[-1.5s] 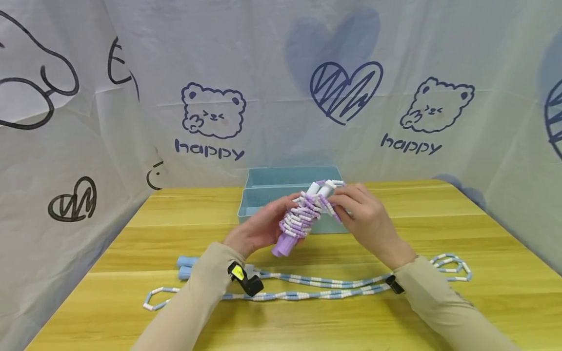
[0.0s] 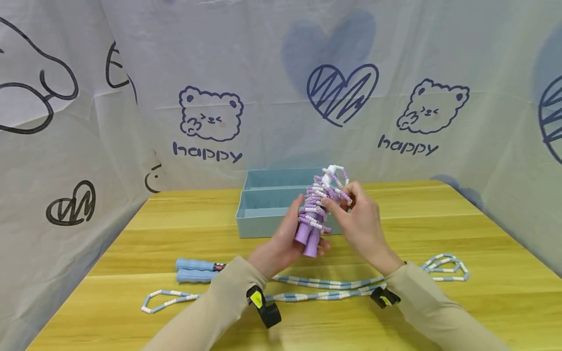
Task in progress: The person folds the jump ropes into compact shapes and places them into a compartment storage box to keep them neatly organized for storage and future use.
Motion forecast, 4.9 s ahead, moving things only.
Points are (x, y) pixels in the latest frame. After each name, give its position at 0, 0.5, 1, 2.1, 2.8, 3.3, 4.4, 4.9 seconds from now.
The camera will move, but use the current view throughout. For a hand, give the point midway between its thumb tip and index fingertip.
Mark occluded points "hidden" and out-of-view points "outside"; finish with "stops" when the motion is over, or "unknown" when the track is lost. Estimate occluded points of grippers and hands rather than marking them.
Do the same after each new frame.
purple and white beaded jump rope: (315, 206) (317, 200) (309, 190) (292, 190) (294, 202) (295, 206) (297, 209) (300, 178)
left hand: (313, 202) (324, 209) (303, 193) (296, 198) (293, 212) (292, 216) (291, 211) (293, 179)
right hand: (328, 201) (323, 206) (308, 207) (325, 197) (335, 190) (323, 183) stops

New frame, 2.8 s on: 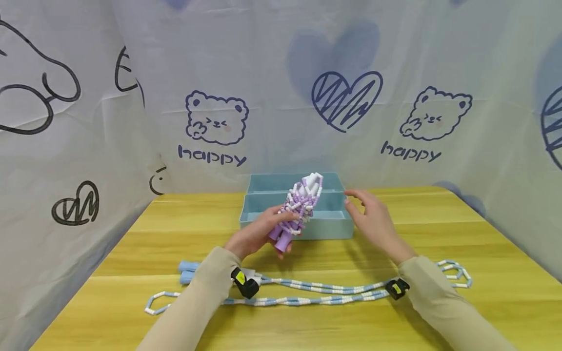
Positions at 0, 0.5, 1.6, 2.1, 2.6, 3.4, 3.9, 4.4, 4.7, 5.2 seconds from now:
purple and white beaded jump rope: (299, 206) (294, 207) (309, 206) (312, 173) (304, 170) (311, 179) (303, 182) stops
left hand: (297, 215) (297, 220) (296, 215) (297, 182) (292, 177) (297, 187) (292, 180) (265, 221) (243, 249) (224, 269)
right hand: (339, 195) (327, 188) (328, 190) (325, 189) stops

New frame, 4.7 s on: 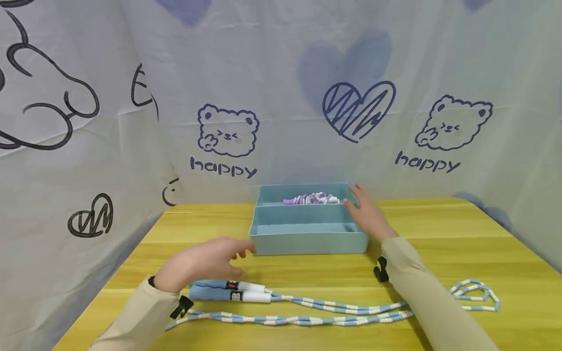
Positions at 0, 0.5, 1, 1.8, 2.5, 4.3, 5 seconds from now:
blue and white beaded jump rope: (321, 305) (308, 303) (287, 289) (272, 252) (298, 198) (332, 234) (311, 223)
left hand: (253, 262) (233, 282) (230, 286) (240, 261) (273, 216) (325, 238) (299, 235)
right hand: (342, 192) (345, 197) (335, 294) (332, 275) (333, 230) (327, 221) (324, 230)

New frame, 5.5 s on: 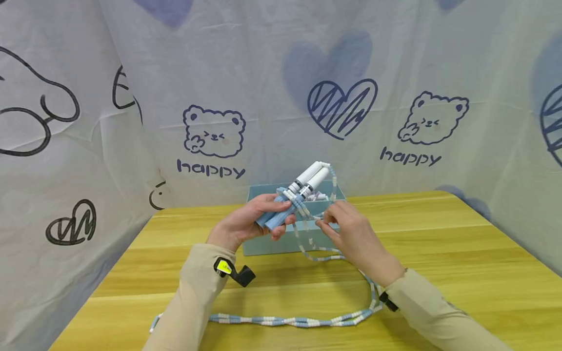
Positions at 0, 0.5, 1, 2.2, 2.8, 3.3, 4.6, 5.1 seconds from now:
blue and white beaded jump rope: (295, 195) (303, 204) (307, 232) (308, 243) (307, 214) (299, 199) (310, 224) (306, 231)
left hand: (292, 203) (298, 210) (294, 235) (304, 245) (302, 207) (291, 202) (307, 222) (312, 229)
right hand: (316, 226) (298, 240) (317, 240) (347, 204) (349, 207) (343, 226) (319, 222) (313, 213)

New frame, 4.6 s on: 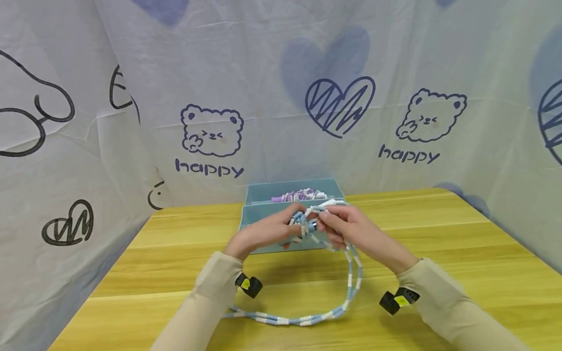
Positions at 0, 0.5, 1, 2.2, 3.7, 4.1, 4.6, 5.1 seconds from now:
blue and white beaded jump rope: (306, 222) (303, 230) (307, 234) (299, 232) (294, 207) (302, 220) (307, 236) (307, 240)
left hand: (304, 220) (309, 228) (314, 225) (295, 231) (290, 208) (301, 219) (308, 230) (312, 230)
right hand: (316, 221) (310, 212) (309, 215) (353, 196) (334, 250) (312, 243) (314, 215) (311, 218)

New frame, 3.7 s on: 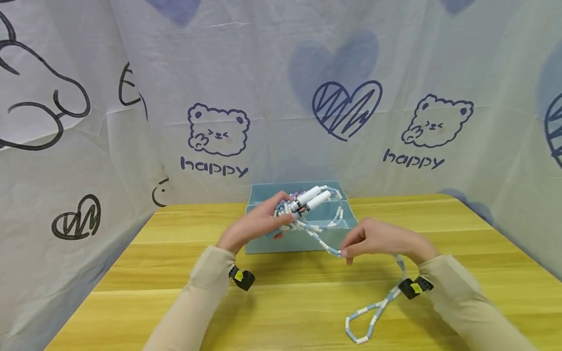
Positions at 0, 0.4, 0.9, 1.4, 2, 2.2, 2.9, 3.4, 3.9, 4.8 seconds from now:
blue and white beaded jump rope: (299, 209) (307, 223) (311, 238) (311, 242) (307, 238) (305, 237) (306, 236) (303, 220) (300, 211) (309, 240)
left hand: (295, 210) (305, 221) (312, 232) (316, 232) (304, 233) (302, 235) (309, 228) (300, 220) (298, 210) (311, 229)
right hand: (338, 253) (317, 246) (319, 218) (316, 221) (351, 202) (351, 204) (359, 208) (348, 235) (335, 254) (313, 224)

